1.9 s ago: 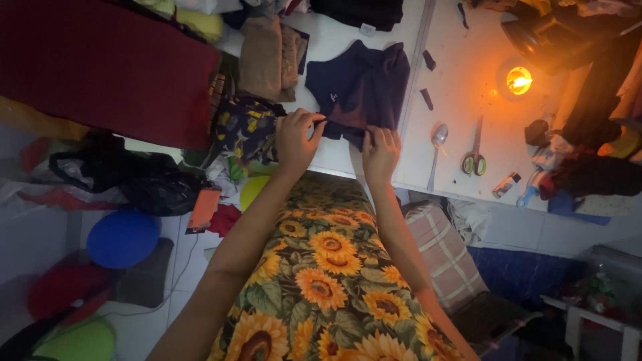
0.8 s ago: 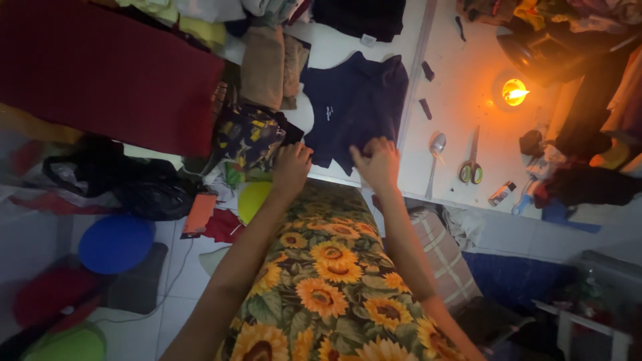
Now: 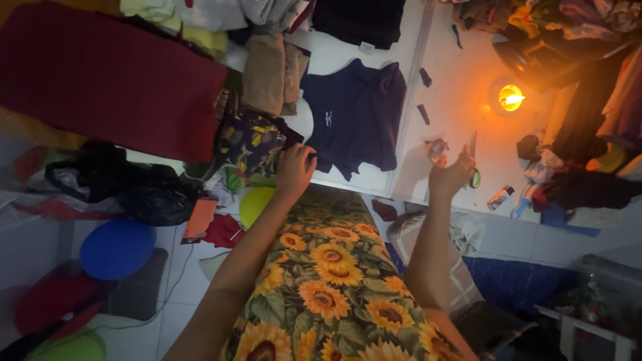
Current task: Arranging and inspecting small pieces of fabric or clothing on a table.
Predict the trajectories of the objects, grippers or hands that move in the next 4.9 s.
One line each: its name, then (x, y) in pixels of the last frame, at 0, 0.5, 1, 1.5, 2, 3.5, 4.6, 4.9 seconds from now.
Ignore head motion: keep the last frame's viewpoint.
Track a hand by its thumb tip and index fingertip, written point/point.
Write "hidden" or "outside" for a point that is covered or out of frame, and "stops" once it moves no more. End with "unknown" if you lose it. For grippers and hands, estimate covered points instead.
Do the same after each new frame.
navy blue small garment: (353, 118) (360, 111) (374, 110) (391, 135) (397, 129) (410, 181) (383, 176) (385, 170)
left hand: (315, 157)/(312, 153) (333, 137)/(330, 133) (342, 119)/(340, 110) (359, 111)/(370, 104) (350, 101)/(358, 80) (373, 238)/(378, 233) (349, 144)/(360, 134) (352, 150)/(360, 132)
right hand: (445, 151)/(463, 144) (351, 157)/(361, 149) (389, 142)/(394, 140) (435, 124)/(427, 116) (439, 132)/(428, 120) (437, 178)/(422, 177) (430, 188)/(428, 181) (428, 180)/(430, 170)

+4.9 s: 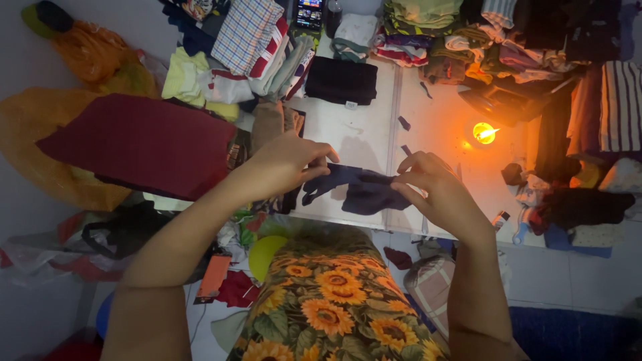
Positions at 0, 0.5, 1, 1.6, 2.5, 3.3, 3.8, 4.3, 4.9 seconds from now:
navy blue small garment: (359, 188) (357, 184) (361, 179) (380, 177) (383, 175) (354, 204) (339, 204) (342, 198) (339, 206)
left hand: (329, 174)/(335, 160) (322, 181)/(334, 163) (325, 175)/(323, 160) (320, 181)/(336, 174) (336, 166)/(346, 153) (342, 188)/(340, 190) (334, 188)/(325, 165) (333, 190)/(315, 185) (324, 204)/(319, 197)
right hand: (395, 192)/(396, 184) (395, 186)/(399, 179) (400, 180)/(405, 174) (423, 176)/(433, 164) (421, 181)/(429, 170) (369, 183)/(368, 167) (363, 192)/(367, 173) (356, 192)/(360, 179) (356, 194)/(354, 183)

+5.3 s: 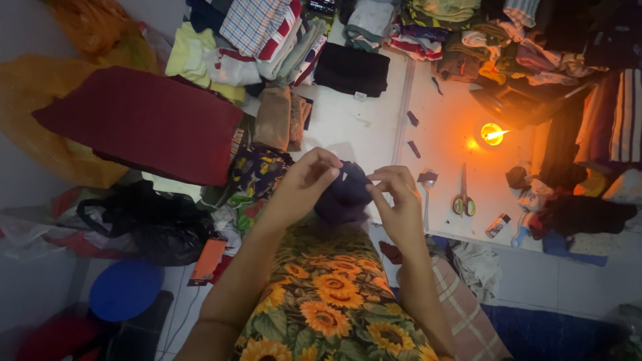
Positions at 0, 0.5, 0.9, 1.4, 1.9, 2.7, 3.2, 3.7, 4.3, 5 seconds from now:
navy blue small garment: (346, 195) (347, 185) (350, 185) (352, 194) (355, 191) (354, 187) (348, 172) (346, 174) (345, 174) (337, 178)
left hand: (337, 172)/(339, 167) (349, 162)/(355, 160) (340, 175)/(338, 163) (345, 169)/(348, 159) (354, 171)/(359, 160) (345, 169)/(346, 158) (343, 166)/(339, 158) (339, 168)/(335, 161) (352, 183)/(335, 165) (344, 176)/(340, 171)
right hand: (369, 189)/(371, 179) (361, 185)/(367, 181) (387, 181)/(387, 172) (380, 190)/(375, 178) (367, 188)/(380, 170) (376, 187)/(382, 184) (365, 189)/(368, 184) (365, 185)/(371, 181) (364, 184)/(366, 183) (353, 186)/(354, 180)

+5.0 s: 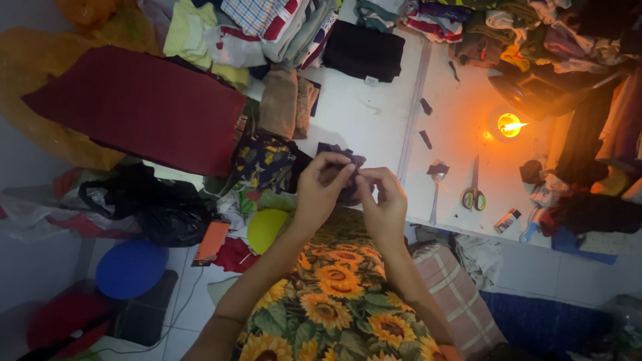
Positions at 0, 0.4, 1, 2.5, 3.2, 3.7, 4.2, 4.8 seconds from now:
navy blue small garment: (343, 170) (343, 173) (337, 172) (353, 177) (357, 176) (352, 183) (352, 182) (342, 178)
left hand: (350, 168)/(346, 163) (348, 176)/(352, 174) (347, 184)/(350, 179) (352, 189)/(338, 183) (335, 176)/(336, 176) (328, 174)/(326, 171) (337, 187)/(325, 185) (330, 179)/(320, 177)
right hand: (359, 180)/(360, 174) (366, 176)/(364, 174) (357, 186)/(356, 183) (389, 175)/(394, 168) (404, 182)/(406, 172) (405, 181)/(406, 173) (392, 189)/(396, 184) (371, 197)/(378, 194)

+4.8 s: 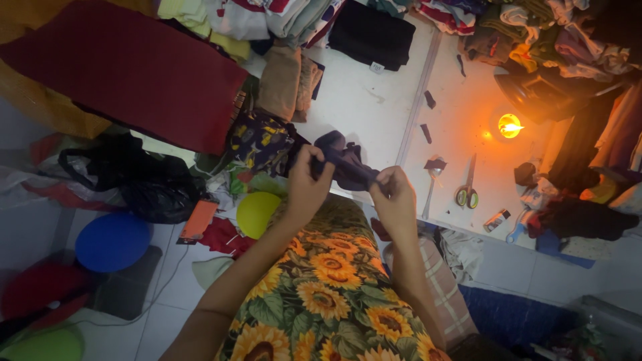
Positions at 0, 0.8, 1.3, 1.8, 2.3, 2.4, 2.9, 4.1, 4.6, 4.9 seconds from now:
navy blue small garment: (344, 162) (355, 168) (342, 166) (365, 145) (391, 85) (378, 106) (377, 100) (373, 101) stops
left hand: (332, 163)/(322, 160) (341, 197)/(347, 184) (315, 158)/(309, 156) (348, 113)/(354, 107) (358, 121)/(360, 112) (343, 155)/(343, 148) (343, 162)/(339, 152) (347, 162)/(346, 154) (338, 177)/(344, 173) (336, 176)/(346, 165)
right hand: (372, 184)/(380, 181) (408, 171)/(412, 171) (377, 196)/(383, 186) (423, 131)/(429, 137) (419, 143)/(420, 140) (394, 168)/(394, 163) (385, 175)/(386, 170) (371, 167)/(373, 152) (368, 171)/(370, 168) (364, 186)/(364, 169)

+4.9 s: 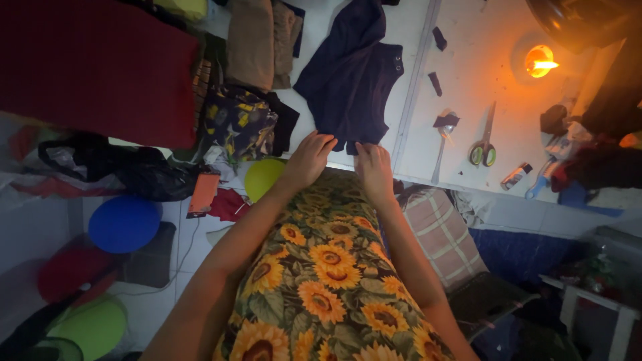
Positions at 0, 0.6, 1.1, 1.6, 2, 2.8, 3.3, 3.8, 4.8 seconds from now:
navy blue small garment: (351, 82) (348, 85) (352, 84) (350, 95) (334, 115) stops
left hand: (326, 153)/(336, 139) (329, 158)/(335, 138) (345, 172)/(357, 148) (347, 173)/(362, 150) (345, 173)/(360, 153) (330, 184)/(331, 178) (403, 179)/(418, 157) (406, 178)/(413, 154) (445, 125)/(451, 105)
right hand: (359, 161)/(357, 143) (364, 165)/(367, 140) (361, 155)/(363, 147) (366, 174)/(364, 156) (425, 159)/(427, 147) (415, 141)/(421, 142) (413, 144)/(418, 141) (426, 134)/(427, 137) (486, 130)/(464, 134)

